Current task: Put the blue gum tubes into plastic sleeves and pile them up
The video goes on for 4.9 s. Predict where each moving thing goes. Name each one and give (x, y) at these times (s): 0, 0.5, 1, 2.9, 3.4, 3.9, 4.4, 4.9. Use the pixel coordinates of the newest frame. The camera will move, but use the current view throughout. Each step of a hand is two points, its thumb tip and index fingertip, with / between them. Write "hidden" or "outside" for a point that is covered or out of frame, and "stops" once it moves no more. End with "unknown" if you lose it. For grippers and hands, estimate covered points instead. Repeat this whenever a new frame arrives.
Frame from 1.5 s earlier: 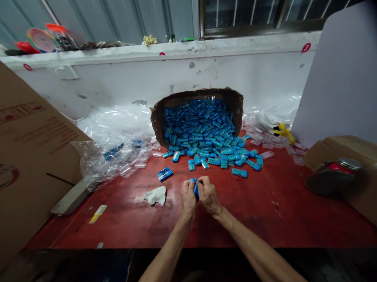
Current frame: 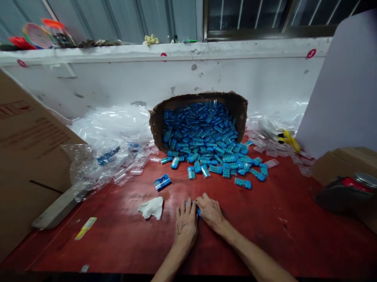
blue gum tube: hidden hidden hidden hidden (227, 220) (227, 220) (227, 209) (225, 219)
right hand: (199, 203)/(198, 205) (167, 164)/(164, 163) (174, 169)/(172, 165) unknown

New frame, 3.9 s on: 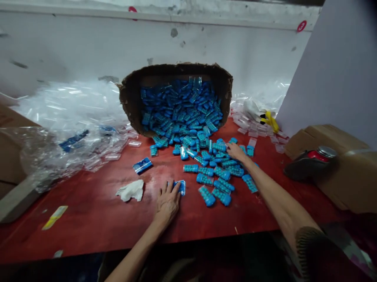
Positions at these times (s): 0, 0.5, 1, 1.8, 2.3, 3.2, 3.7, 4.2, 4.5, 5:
stack of blue plastic sleeves: (180, 188) (178, 193) (174, 195) (168, 200) stops
blue gum tube: (207, 196) (207, 186) (201, 195) (201, 195) (201, 195) (201, 195) (197, 195) (188, 207) stops
left hand: (178, 193)/(179, 184) (177, 199)/(179, 189) (172, 202)/(175, 191) (170, 203)/(174, 203) (172, 203)/(175, 202) (171, 204)/(176, 209) (166, 204)/(170, 213) stops
right hand: (228, 148)/(226, 144) (205, 198)/(197, 193) (178, 195)/(177, 195) (177, 202)/(177, 190) (177, 200)/(175, 201) (185, 198)/(185, 207) (197, 199)/(195, 193) (189, 212)/(186, 204) stops

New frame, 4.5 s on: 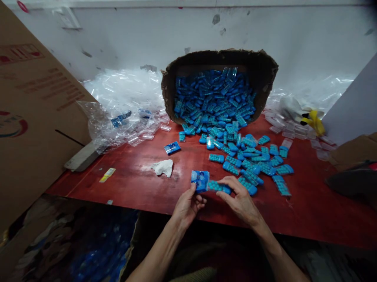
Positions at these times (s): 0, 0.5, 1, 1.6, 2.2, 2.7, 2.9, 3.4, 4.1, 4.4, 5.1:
blue gum tube: (219, 187) (218, 188) (208, 192) (207, 198) (203, 192) (179, 196) (116, 212) hidden hidden hidden hidden
blue plastic sleeve: (201, 186) (202, 187) (203, 190) (204, 194) (201, 191) (178, 195) (115, 214) hidden hidden hidden hidden
left hand: (195, 183)/(199, 193) (196, 183)/(199, 193) (202, 185)/(204, 186) (204, 196)/(210, 185) (205, 192)/(211, 190) (180, 194)/(186, 194) (105, 220)/(127, 208) (165, 171)/(164, 164) (201, 188)/(201, 178) (194, 184)/(193, 173) (198, 177)/(197, 182)
right hand: (219, 193)/(218, 185) (219, 194)/(217, 186) (211, 199)/(207, 188) (214, 214)/(205, 179) (211, 199)/(209, 173) (198, 207)/(193, 186) (195, 198)/(190, 193) (165, 168)/(163, 169) (204, 175)/(201, 170) (200, 173)/(198, 173) (201, 176)/(201, 169)

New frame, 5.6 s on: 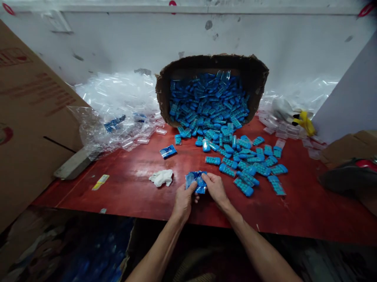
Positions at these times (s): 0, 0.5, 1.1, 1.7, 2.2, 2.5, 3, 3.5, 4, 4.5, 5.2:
blue gum tube: (227, 170) (227, 170) (227, 170) (227, 170) (227, 170) (227, 170) (226, 170) (223, 175) (215, 182) (211, 190) (202, 196)
blue plastic sleeve: hidden hidden (201, 186) (201, 191) (200, 193) (203, 193) (199, 190) (198, 190) (199, 190) (201, 190) (200, 195)
left hand: (196, 182)/(195, 187) (194, 183)/(192, 187) (203, 184)/(200, 188) (197, 186)/(197, 193) (197, 186)/(196, 195) (201, 190)/(200, 195) (194, 187)/(193, 196) (193, 187)/(195, 195) (194, 188)/(196, 196) (192, 186)/(194, 193) (196, 190)/(197, 191)
right hand: (203, 174)/(204, 184) (206, 174)/(208, 165) (205, 182)/(208, 189) (215, 174)/(216, 176) (205, 182)/(205, 172) (205, 184)/(205, 179) (221, 171)/(222, 166) (224, 168)/(221, 165) (220, 182)/(220, 172) (215, 197)/(219, 183) (210, 202)/(207, 196)

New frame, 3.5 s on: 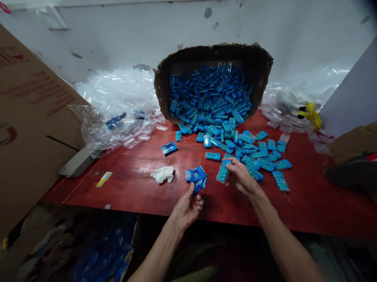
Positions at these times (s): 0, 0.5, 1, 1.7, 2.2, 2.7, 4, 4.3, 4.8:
blue gum tube: (224, 171) (216, 178) (211, 186) (203, 193) (203, 194) (200, 191) stops
left hand: (194, 183)/(196, 191) (195, 184)/(197, 192) (192, 182)/(195, 189) (197, 186)/(198, 187) (203, 196)/(207, 191) (204, 195)/(208, 194) (203, 192)/(211, 191) (203, 192)/(209, 186) (201, 193)/(208, 188)
right hand: (225, 164)/(222, 161) (221, 178)/(221, 168) (216, 193)/(220, 179) (211, 198)/(207, 192) (210, 206)/(207, 178) (211, 197)/(204, 181) (206, 198)/(204, 179) (204, 200)/(205, 179) (204, 204)/(204, 179)

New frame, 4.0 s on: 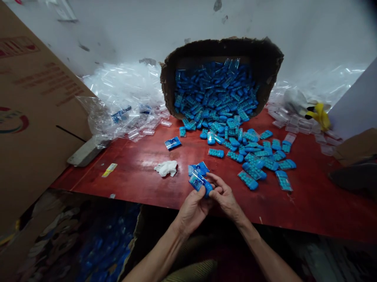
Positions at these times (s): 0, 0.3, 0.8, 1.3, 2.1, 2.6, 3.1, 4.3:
blue gum tube: (201, 184) (201, 184) (200, 185) (198, 186) (119, 204) hidden hidden hidden
blue plastic sleeve: (199, 183) (198, 183) (198, 183) (196, 184) (117, 204) hidden hidden hidden
left hand: (206, 186)/(213, 185) (205, 186)/(212, 181) (203, 187)/(210, 183) (203, 188)/(210, 187) (123, 208)/(138, 200) (199, 185)/(199, 174) (196, 176)/(192, 171) (206, 166)/(206, 170)
right hand: (208, 193)/(207, 174) (206, 194)/(208, 174) (206, 198)/(206, 174) (203, 198)/(202, 177) (203, 175)/(199, 168) (200, 169)/(200, 165) (202, 167)/(200, 168) (208, 162)/(210, 170)

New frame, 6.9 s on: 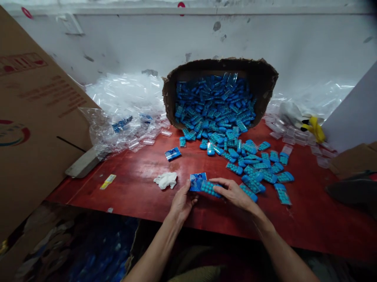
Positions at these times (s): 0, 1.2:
blue gum tube: (211, 189) (206, 198)
blue plastic sleeve: (197, 186) (204, 195)
left hand: (191, 181)/(192, 187) (202, 189)/(208, 185)
right hand: (215, 188)/(208, 182) (210, 208)/(205, 175)

